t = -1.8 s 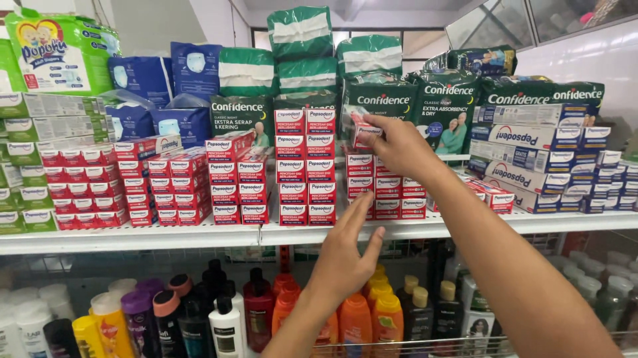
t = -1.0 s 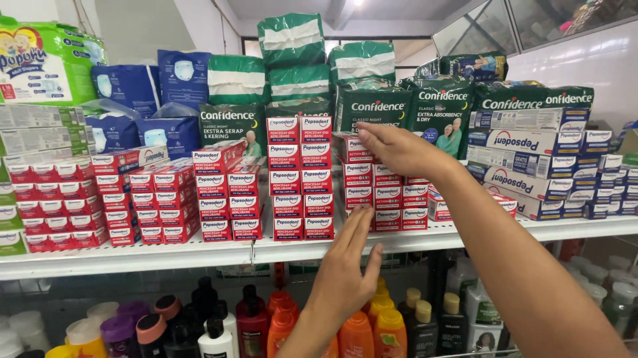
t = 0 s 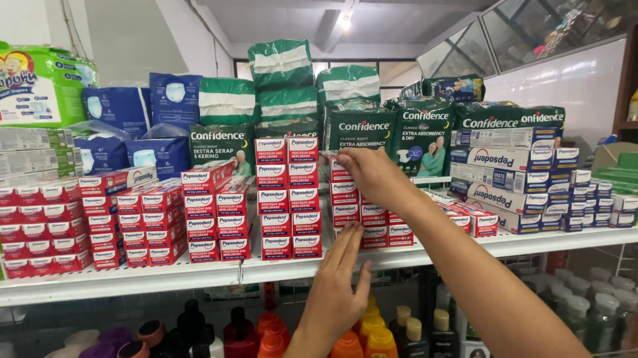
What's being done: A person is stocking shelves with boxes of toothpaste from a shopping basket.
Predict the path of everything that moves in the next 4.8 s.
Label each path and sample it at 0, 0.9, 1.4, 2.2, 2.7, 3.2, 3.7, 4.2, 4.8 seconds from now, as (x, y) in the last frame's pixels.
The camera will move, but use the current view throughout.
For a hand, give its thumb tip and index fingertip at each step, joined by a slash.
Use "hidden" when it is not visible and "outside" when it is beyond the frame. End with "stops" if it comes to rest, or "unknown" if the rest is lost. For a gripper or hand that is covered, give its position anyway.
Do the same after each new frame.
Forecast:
left hand: (369, 265)/(363, 227) (371, 324)/(365, 287) outside unknown
right hand: (337, 154)/(335, 168) (392, 247)/(381, 231) outside outside outside outside unknown

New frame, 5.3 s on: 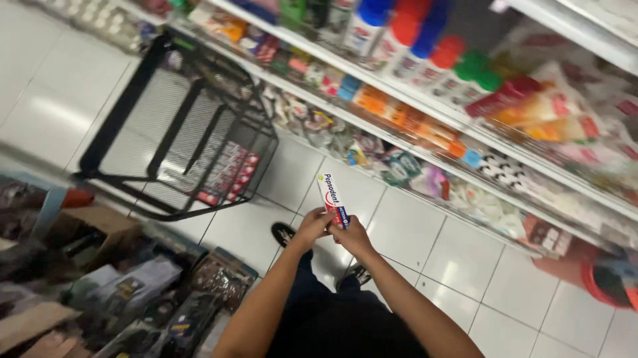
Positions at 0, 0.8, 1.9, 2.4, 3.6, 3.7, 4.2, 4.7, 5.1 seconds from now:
red and white Pepsodent toothpaste box: (333, 201) (525, 264) hidden hidden hidden hidden hidden hidden hidden
left hand: (338, 209)/(329, 210) (518, 259)/(487, 246) outside unknown
right hand: (326, 228)/(338, 223) (485, 294)/(508, 256) outside unknown

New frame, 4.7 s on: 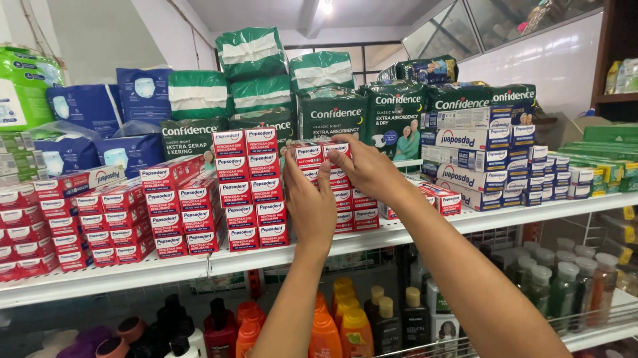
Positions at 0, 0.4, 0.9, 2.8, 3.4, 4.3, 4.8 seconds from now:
right hand: (328, 146)/(332, 138) (325, 150)/(332, 142) (326, 151)/(328, 140) outside outside unknown

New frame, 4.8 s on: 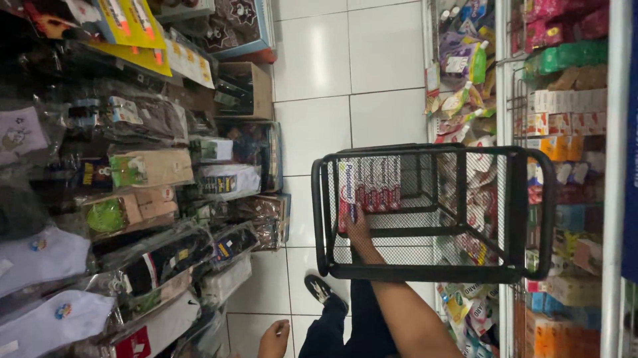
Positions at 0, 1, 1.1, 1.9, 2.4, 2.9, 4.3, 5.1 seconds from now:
red and white Pepsodent toothpaste box: (347, 195) (417, 329) (420, 355) outside outside hidden hidden hidden
left hand: (288, 321)/(289, 322) (344, 327)/(344, 319) (367, 352)/(363, 336) outside outside unknown
right hand: (345, 211)/(352, 201) (416, 349)/(422, 331) outside/(425, 357) outside outside unknown

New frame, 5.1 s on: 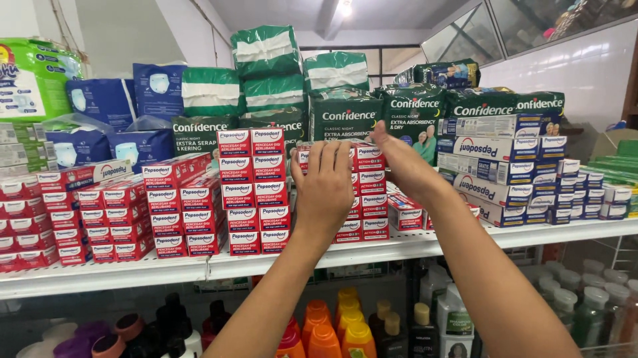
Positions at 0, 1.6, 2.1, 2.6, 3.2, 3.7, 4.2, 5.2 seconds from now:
red and white Pepsodent toothpaste box: (369, 155) (333, 156) hidden hidden hidden hidden hidden hidden

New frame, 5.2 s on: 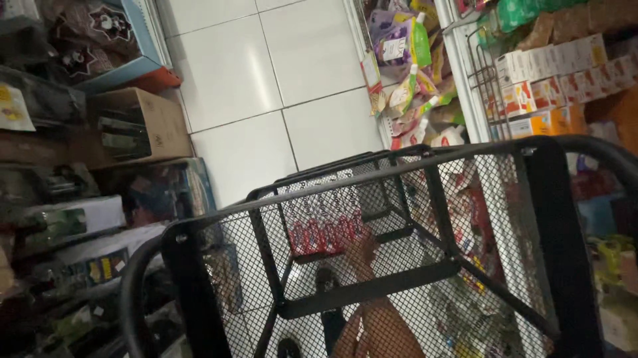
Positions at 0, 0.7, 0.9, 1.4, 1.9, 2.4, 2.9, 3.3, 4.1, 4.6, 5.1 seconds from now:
red, white and light blue Pepsodent toothpaste box: (352, 214) (353, 228) (363, 264) outside outside outside hidden hidden hidden hidden hidden
right hand: (339, 234)/(365, 222) (350, 262)/(356, 259) (371, 298)/(368, 292) outside outside unknown

